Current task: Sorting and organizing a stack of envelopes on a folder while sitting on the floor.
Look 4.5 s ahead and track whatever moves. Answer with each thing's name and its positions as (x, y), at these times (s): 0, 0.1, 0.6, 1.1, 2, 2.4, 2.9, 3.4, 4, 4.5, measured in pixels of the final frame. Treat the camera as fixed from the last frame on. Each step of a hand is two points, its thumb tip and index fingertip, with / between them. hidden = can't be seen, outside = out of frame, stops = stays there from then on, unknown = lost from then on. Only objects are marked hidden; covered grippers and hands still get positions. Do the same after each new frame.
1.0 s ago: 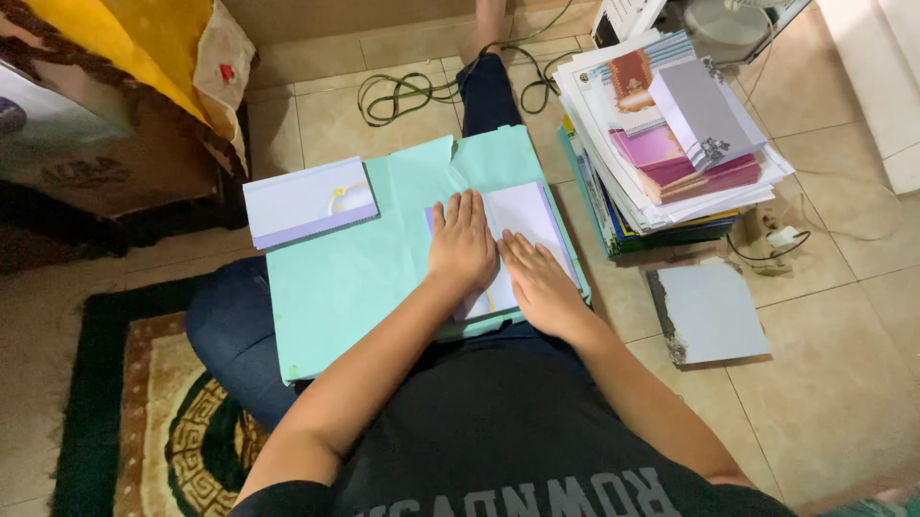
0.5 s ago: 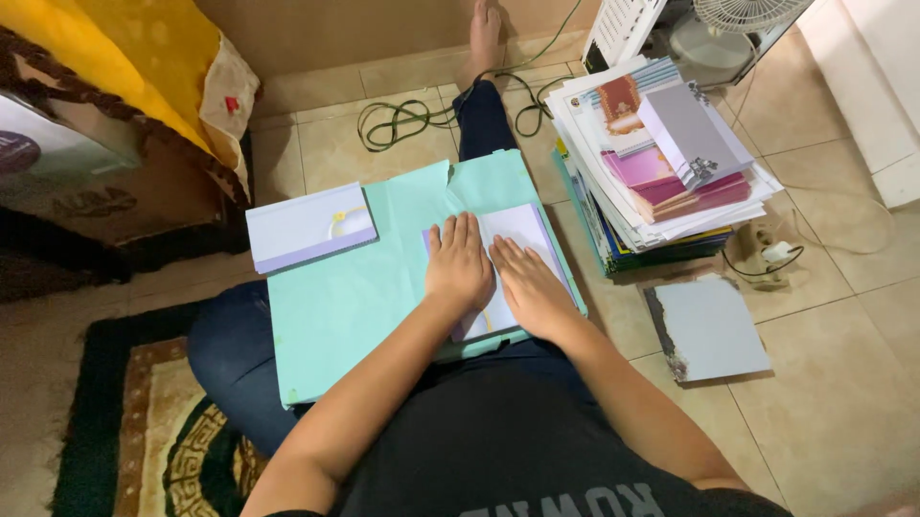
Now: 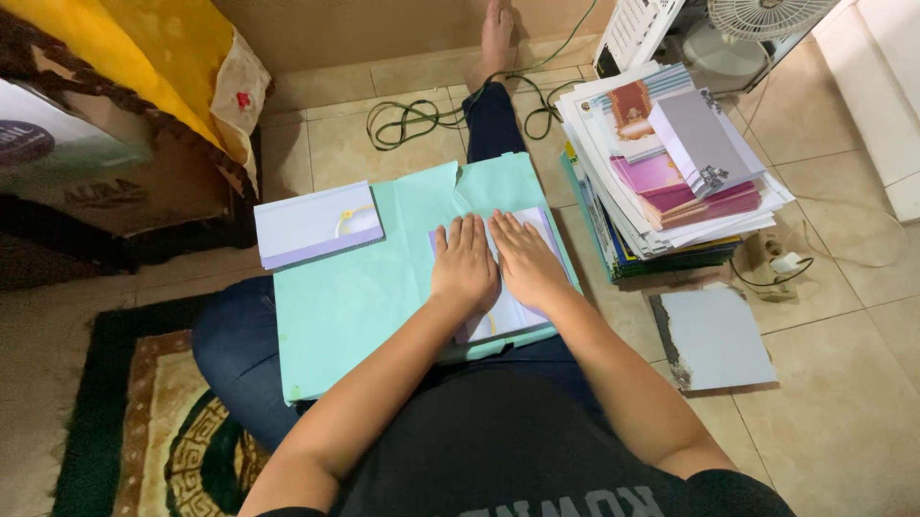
lavender folding card with gold ornament: (470, 281) (469, 283) (470, 282) (471, 282) (468, 282) (471, 282) (407, 307) (371, 314) stops
lavender folding card with gold ornament: hidden hidden hidden hidden hidden (527, 283) (527, 283) (527, 283) (511, 293) (489, 327)
left hand: (487, 252)/(477, 222) (487, 253)/(478, 221) (487, 252)/(477, 222) (489, 253)/(477, 222) (486, 252)/(474, 220) (509, 298)/(514, 260) (416, 351)/(440, 304) (478, 342)/(471, 292) (512, 284)/(507, 250) (509, 258)/(510, 247)
right hand: (503, 255)/(488, 222) (508, 277)/(495, 241) (505, 255)/(488, 222) (512, 283)/(494, 252) (513, 261)/(502, 227) (517, 273)/(510, 240) (522, 278)/(510, 247) (520, 278)/(513, 255) (543, 286)/(565, 262) (520, 299)/(513, 269)

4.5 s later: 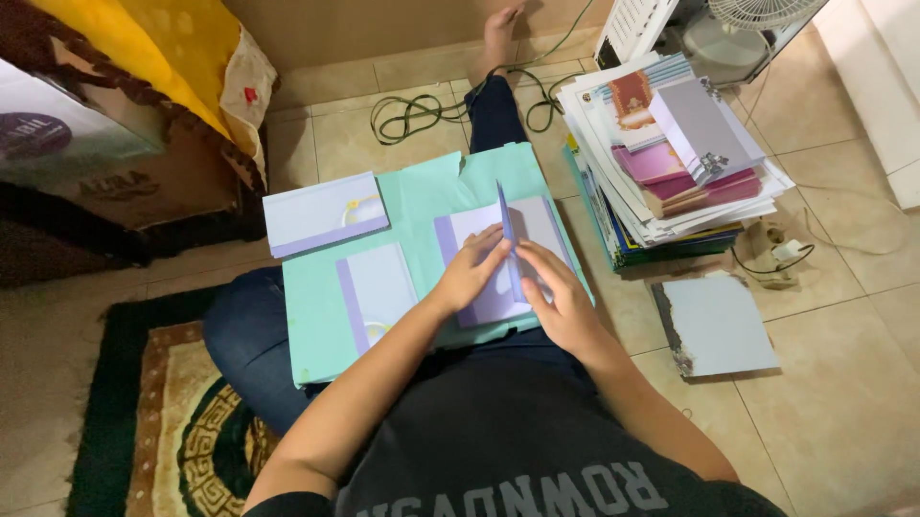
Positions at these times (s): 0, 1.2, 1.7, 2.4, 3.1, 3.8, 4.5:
lavender folding card with gold ornament: (496, 261) (470, 269) (464, 271) stops
left hand: (512, 241)/(513, 232) (493, 249)/(488, 214) (492, 247)/(483, 212) (493, 245)/(481, 212) (497, 240)/(491, 207) (494, 238)/(483, 207) (492, 239)/(482, 206)
right hand: (523, 279)/(516, 249) (513, 261)/(495, 229) (516, 266)/(499, 235) (511, 258)/(497, 222) (511, 262)/(502, 227) stops

